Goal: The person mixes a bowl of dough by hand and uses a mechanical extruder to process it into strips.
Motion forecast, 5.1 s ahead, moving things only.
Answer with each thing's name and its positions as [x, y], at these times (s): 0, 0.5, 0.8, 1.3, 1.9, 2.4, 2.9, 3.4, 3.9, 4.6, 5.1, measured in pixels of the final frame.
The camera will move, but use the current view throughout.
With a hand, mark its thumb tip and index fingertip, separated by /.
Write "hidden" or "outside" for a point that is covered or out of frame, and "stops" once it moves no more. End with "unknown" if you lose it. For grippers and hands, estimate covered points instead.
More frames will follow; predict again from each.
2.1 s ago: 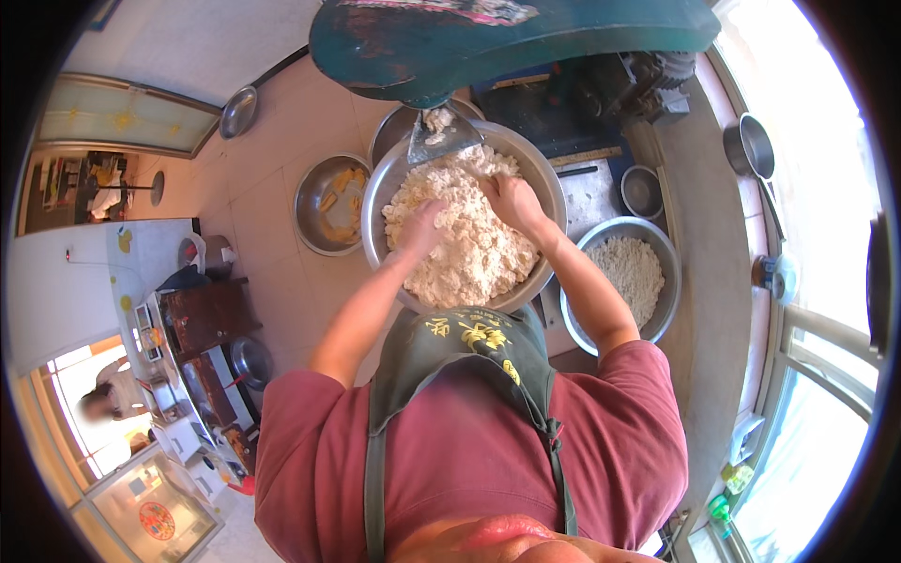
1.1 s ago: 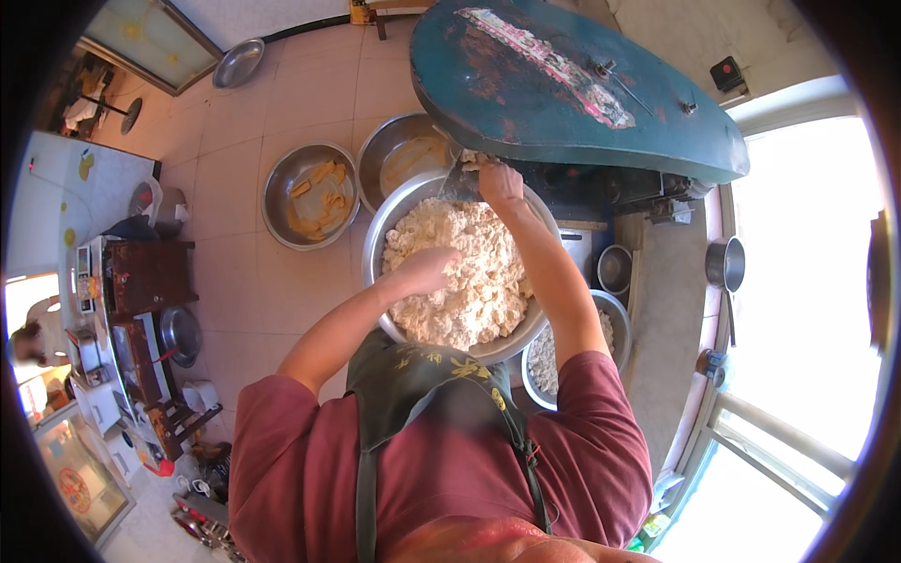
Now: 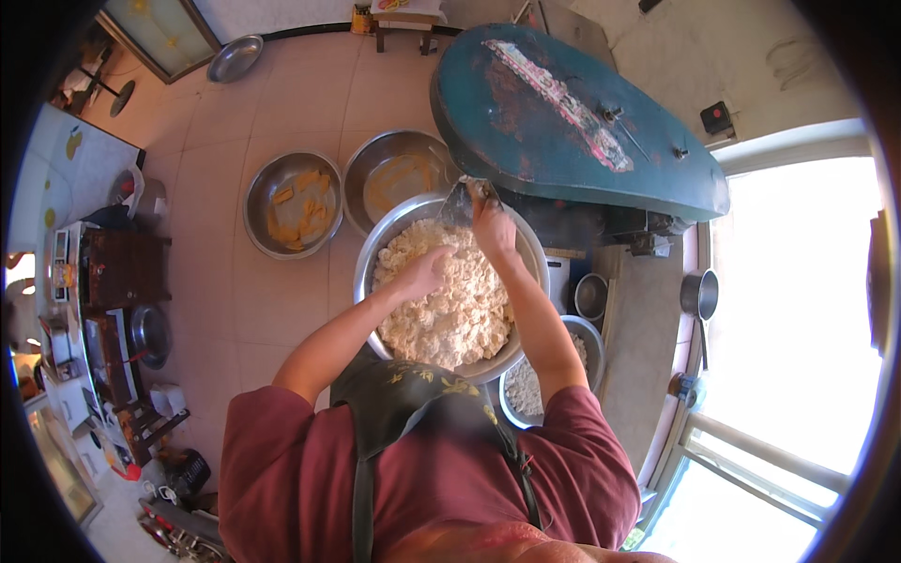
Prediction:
short wooden stick: [487, 196] [495, 199] [504, 228] [504, 283] [512, 265] [485, 202] [492, 193] [481, 203] [487, 192] [484, 191] [502, 213]
left hand: [441, 282]/[453, 252] [473, 205]/[463, 186] [462, 267]/[467, 245] [467, 297]/[476, 267] [448, 280]/[447, 251] [454, 294]/[446, 261] [464, 290]/[453, 252] [450, 295]/[460, 265] [457, 293]/[463, 265] [460, 291]/[459, 263] [482, 219]/[474, 197]
right hand: [475, 199]/[484, 205] [496, 203]/[500, 216] [512, 246]/[514, 249] [509, 297]/[508, 299] [514, 278]/[518, 283] [482, 209]/[491, 216] [489, 200]/[499, 192] [476, 210]/[480, 206] [484, 199]/[482, 184] [482, 200]/[478, 182] [508, 217]/[512, 223]

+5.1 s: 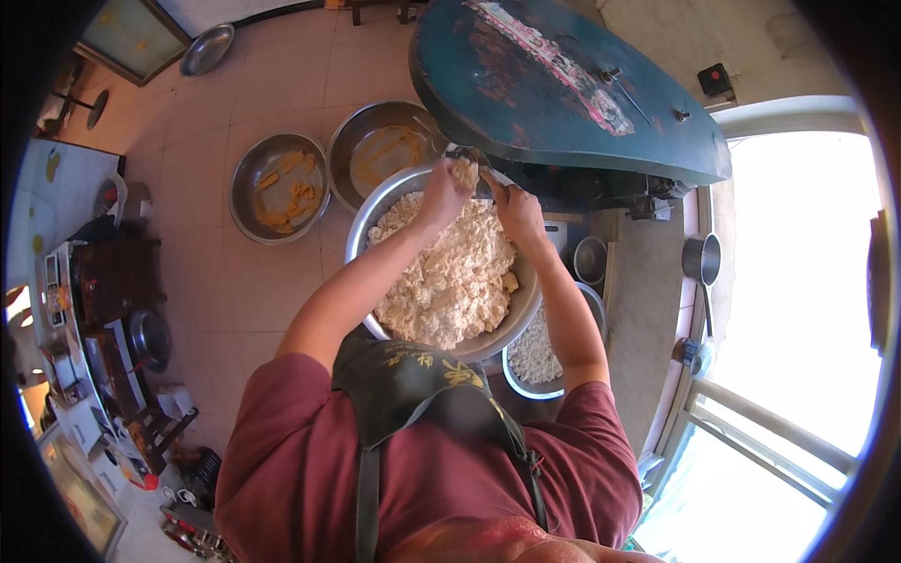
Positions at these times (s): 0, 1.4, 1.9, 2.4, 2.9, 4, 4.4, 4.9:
short wooden stick: [490, 180] [521, 249] [516, 251] [515, 249] [513, 253] [501, 289] [481, 263] [460, 253]
left hand: [469, 188]/[459, 166] [483, 211]/[477, 198] [471, 227]/[481, 209] [449, 249]/[452, 236] [436, 248]/[439, 249] [439, 282]/[452, 261] [445, 284]/[448, 258] [453, 266]/[449, 237]
right hand: [496, 183]/[501, 189] [523, 265]/[524, 263] [516, 266]/[520, 261] [515, 267]/[517, 262] [513, 266]/[514, 262] [502, 305]/[505, 300] [470, 288]/[477, 289] [451, 269]/[455, 267]

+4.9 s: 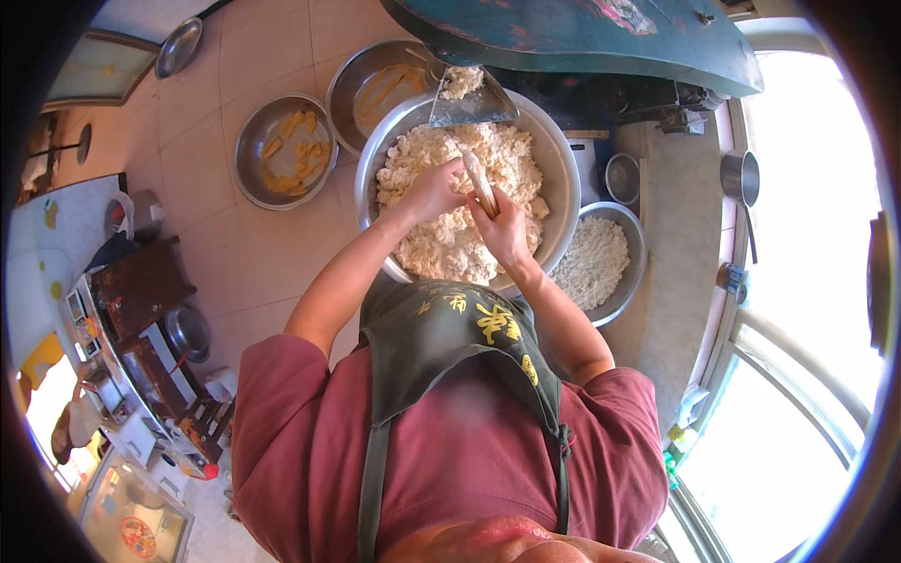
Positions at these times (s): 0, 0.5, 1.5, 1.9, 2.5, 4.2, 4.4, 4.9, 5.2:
short wooden stick: [480, 183] [474, 176] [483, 108] [479, 87] [474, 101] [490, 90] [497, 95] [478, 87] [477, 94]
left hand: [475, 198]/[467, 168] [475, 206]/[477, 189] [467, 191]/[470, 169] [498, 181]/[501, 162] [461, 181]/[466, 161] [465, 111]/[452, 83] [465, 97]/[460, 77] [460, 154]/[458, 130] [438, 159]/[439, 143]
right hand: [472, 201]/[478, 199] [468, 196]/[478, 197] [490, 119]/[499, 124] [481, 97]/[496, 110] [477, 97]/[488, 104] [487, 93]/[489, 90] [499, 102]/[503, 107] [474, 89]/[488, 98] [478, 90]/[487, 105]

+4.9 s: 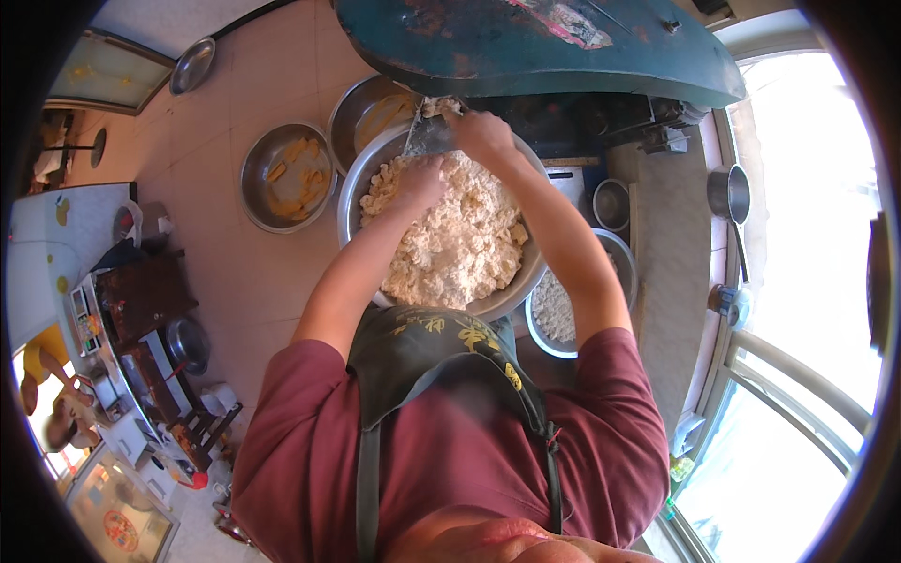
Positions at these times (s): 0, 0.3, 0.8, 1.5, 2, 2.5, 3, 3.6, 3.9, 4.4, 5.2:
short wooden stick: [452, 117] [452, 124] [444, 105] [444, 110] [448, 120] [466, 115] [505, 213] [511, 233] [492, 197] [455, 124] [449, 108]
left hand: [439, 183]/[438, 160] [417, 188]/[418, 173] [414, 213]/[407, 188] [411, 220]/[409, 211] [434, 239]/[433, 211] [448, 134]/[434, 100] [462, 270]/[490, 247] [453, 260]/[477, 254] [460, 242]/[479, 225] [410, 234]/[426, 217] [411, 256]/[418, 238]
right hand: [447, 119]/[463, 128] [451, 120]/[462, 135] [450, 119]/[448, 109] [442, 117]/[461, 125] [446, 121]/[454, 118] [470, 125]/[485, 134] [513, 230]/[517, 229] [515, 249]/[519, 252] [499, 211]/[506, 215] [454, 126]/[467, 131] [455, 119]/[449, 102]

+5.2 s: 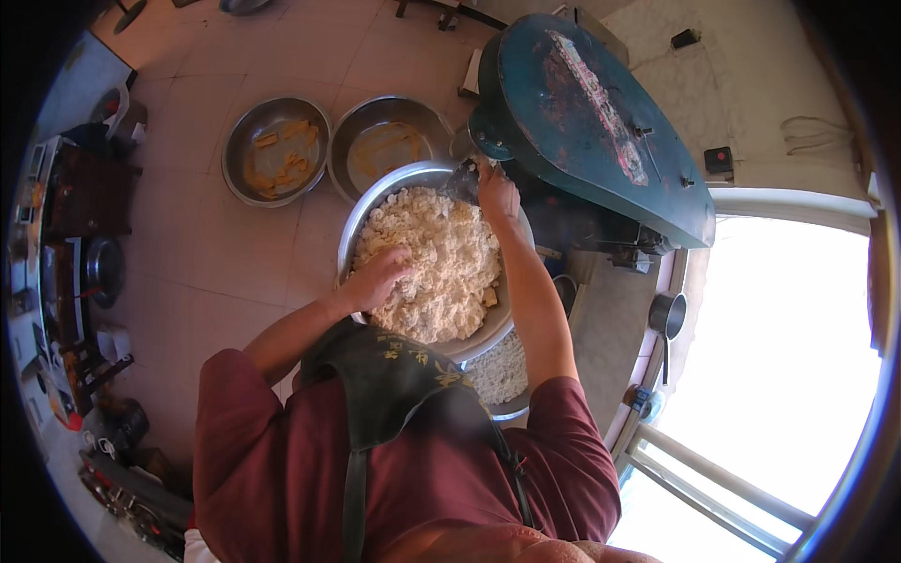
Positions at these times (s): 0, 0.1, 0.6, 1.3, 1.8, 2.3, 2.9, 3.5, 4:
short wooden stick: [484, 167] [482, 168] [487, 169] [488, 174] [477, 181] [490, 168] [488, 190] [493, 291] [488, 289]
left hand: [396, 282]/[412, 268] [391, 278]/[406, 264] [385, 274]/[399, 257] [387, 272]/[399, 261] [376, 273]/[400, 261] [382, 272]/[401, 257] [456, 214]/[467, 186] [428, 326]/[450, 330] [406, 335]/[409, 334]
right hand: [485, 179]/[486, 162] [484, 181]/[489, 177] [482, 176]/[490, 166] [483, 180]/[489, 178] [477, 185]/[477, 174] [488, 177]/[488, 162] [493, 194]/[495, 202] [491, 305]/[496, 302] [481, 302]/[490, 300]

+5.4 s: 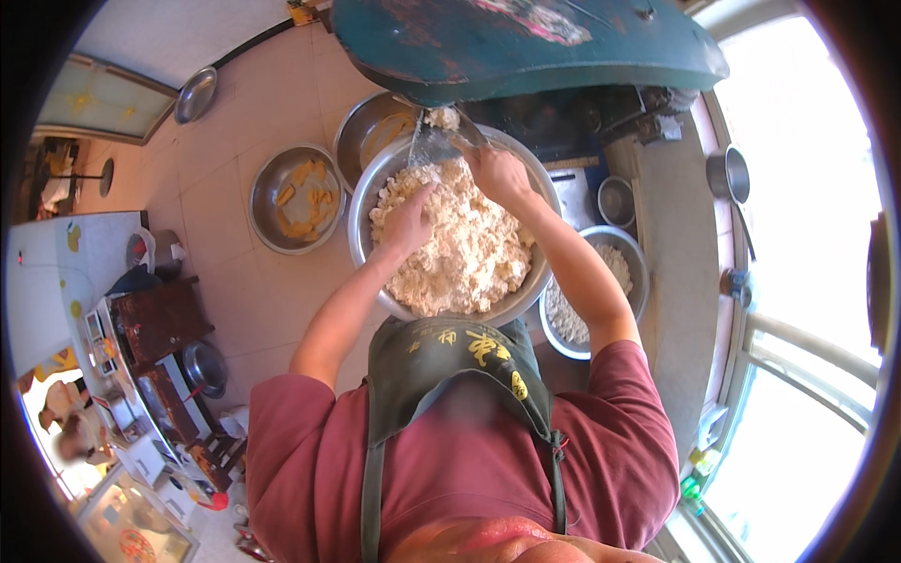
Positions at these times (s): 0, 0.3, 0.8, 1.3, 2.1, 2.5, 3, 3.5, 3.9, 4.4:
short wooden stick: [465, 145] [449, 127] [450, 119] [462, 132] [447, 125] [454, 121] [471, 146] [461, 116] [457, 119] [468, 134]
left hand: [422, 217]/[431, 189] [421, 214]/[427, 188] [446, 216]/[448, 201] [451, 177]/[438, 157] [444, 172]/[441, 158] [449, 227]/[445, 196] [433, 227]/[431, 205] [450, 228]/[436, 206] [443, 224]/[434, 211] [429, 219]/[422, 201]
right hand: [467, 153]/[479, 161] [458, 135]/[451, 127] [457, 131]/[442, 109] [467, 137]/[472, 138] [448, 124]/[464, 131] [454, 122]/[472, 129] [469, 145]/[477, 145] [456, 121]/[473, 125] [453, 122]/[474, 127] [467, 138]/[463, 127]

